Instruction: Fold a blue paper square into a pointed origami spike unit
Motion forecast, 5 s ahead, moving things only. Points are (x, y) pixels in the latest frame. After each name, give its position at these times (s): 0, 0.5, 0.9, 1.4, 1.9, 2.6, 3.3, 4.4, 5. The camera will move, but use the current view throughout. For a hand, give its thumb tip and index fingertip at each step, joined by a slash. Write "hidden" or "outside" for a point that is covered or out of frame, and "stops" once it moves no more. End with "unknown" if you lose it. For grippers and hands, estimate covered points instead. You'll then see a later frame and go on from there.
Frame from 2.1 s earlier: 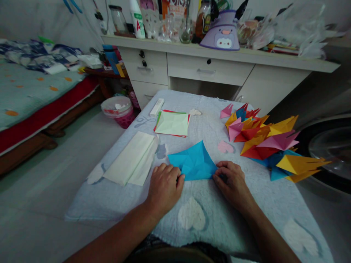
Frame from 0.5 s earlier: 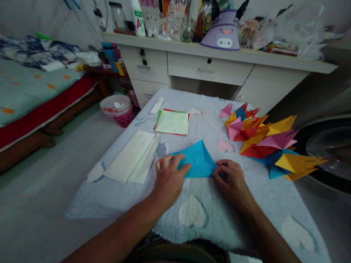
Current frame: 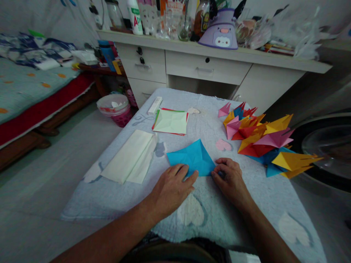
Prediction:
left hand: (192, 186)/(196, 173) (196, 197)/(199, 177) (197, 198)/(199, 177) (198, 201)/(200, 177) (196, 200)/(199, 178) (182, 197)/(184, 178) (178, 191)/(178, 183) (171, 160)/(177, 157) (176, 158)/(185, 149)
right hand: (213, 172)/(214, 174) (213, 172)/(214, 174) (213, 172)/(214, 175) (215, 171)/(217, 174) (216, 184)/(206, 177) (191, 195)/(189, 175) (205, 194)/(203, 177) (204, 173)/(199, 160) (212, 185)/(204, 182)

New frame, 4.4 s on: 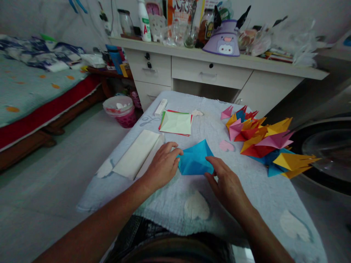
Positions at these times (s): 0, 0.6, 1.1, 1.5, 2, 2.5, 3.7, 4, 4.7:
blue origami paper square: (196, 159) (201, 154) (200, 162) stops
left hand: (177, 159)/(183, 156) (182, 157)/(191, 149) (177, 177)/(191, 169) (186, 175)/(187, 178) (191, 181)/(185, 185) (191, 179)/(191, 180) (188, 171)/(184, 175) (187, 169)/(184, 174) (187, 168)/(183, 173)
right hand: (209, 172)/(204, 159) (217, 183)/(208, 180) (220, 181)/(215, 182) (219, 181)/(214, 179) (220, 180)/(216, 180) (219, 179)/(215, 180) stops

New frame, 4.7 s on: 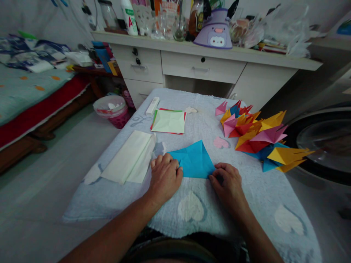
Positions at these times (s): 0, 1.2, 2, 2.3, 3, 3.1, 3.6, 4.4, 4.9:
left hand: (181, 168)/(177, 173) (188, 178)/(193, 173) (194, 194)/(199, 178) (194, 193)/(196, 177) (179, 191)/(181, 180) (177, 190)/(180, 180) (175, 186)/(176, 181) (175, 186)/(177, 182) (172, 162)/(178, 159)
right hand: (212, 176)/(212, 178) (212, 175)/(213, 177) (223, 175)/(221, 172) (204, 187)/(196, 177) (185, 196)/(182, 175) (185, 195)/(182, 176) (207, 194)/(203, 178) (226, 188)/(222, 182) (207, 158)/(207, 149)

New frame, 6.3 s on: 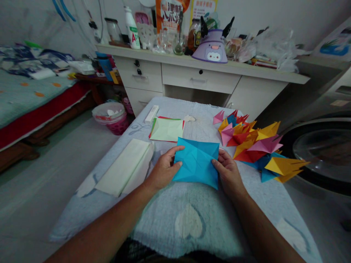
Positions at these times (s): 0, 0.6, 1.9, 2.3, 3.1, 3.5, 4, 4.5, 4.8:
blue origami paper square: (197, 162) (202, 163) (194, 172) (198, 164) (200, 167) (199, 170) (199, 166) (201, 171) (199, 172)
right hand: (212, 159)/(213, 151) (221, 157)/(222, 155) (213, 169)/(207, 160) (218, 167)/(213, 156) (215, 166)/(213, 153) (215, 165)/(213, 158) (215, 167)/(210, 157) (215, 165)/(210, 155) (218, 165)/(210, 157)

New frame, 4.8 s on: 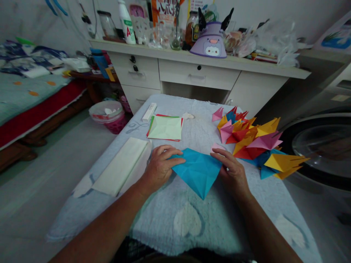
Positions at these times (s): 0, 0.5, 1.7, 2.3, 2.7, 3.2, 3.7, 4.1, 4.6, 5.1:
blue origami paper square: (198, 170) (192, 161) (191, 158) (189, 156) (187, 156) (187, 159) stops
left hand: (172, 163)/(186, 162) (171, 157)/(180, 157) (175, 164)/(178, 154) (172, 161)/(177, 154) (172, 160)/(176, 154) (172, 166)/(177, 157) (172, 167)/(177, 158) (171, 166)/(176, 156) (164, 167)/(172, 156) (164, 173)/(170, 166)
right hand: (217, 162)/(209, 155) (215, 167)/(207, 159) (204, 162)/(207, 166) (206, 160)/(207, 163) (206, 160)/(207, 162) (206, 163)/(208, 165) (202, 168)/(195, 166) (193, 176)/(186, 171) (193, 177)/(186, 171) (197, 172)/(194, 163)

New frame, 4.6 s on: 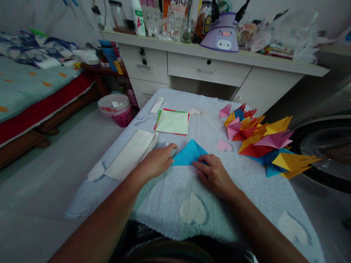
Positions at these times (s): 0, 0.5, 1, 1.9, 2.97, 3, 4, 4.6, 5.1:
blue origami paper square: (190, 154) (192, 154) (192, 154) (188, 155) (190, 152) (190, 152) (191, 166) (192, 156) (191, 155)
left hand: (171, 160)/(178, 150) (171, 165)/(177, 159) (166, 162)/(170, 161) (165, 161)/(172, 161) (183, 176)/(187, 170) (183, 176)/(187, 170) (173, 172)/(182, 171) (177, 163)/(174, 167) (175, 161)/(173, 161)
right hand: (198, 171)/(192, 165) (203, 166)/(200, 157) (204, 166)/(201, 158) (198, 170)/(193, 164) (200, 170)/(193, 163) (199, 170)/(192, 163) (201, 176)/(191, 167) (211, 162)/(210, 164) (212, 159)/(215, 164)

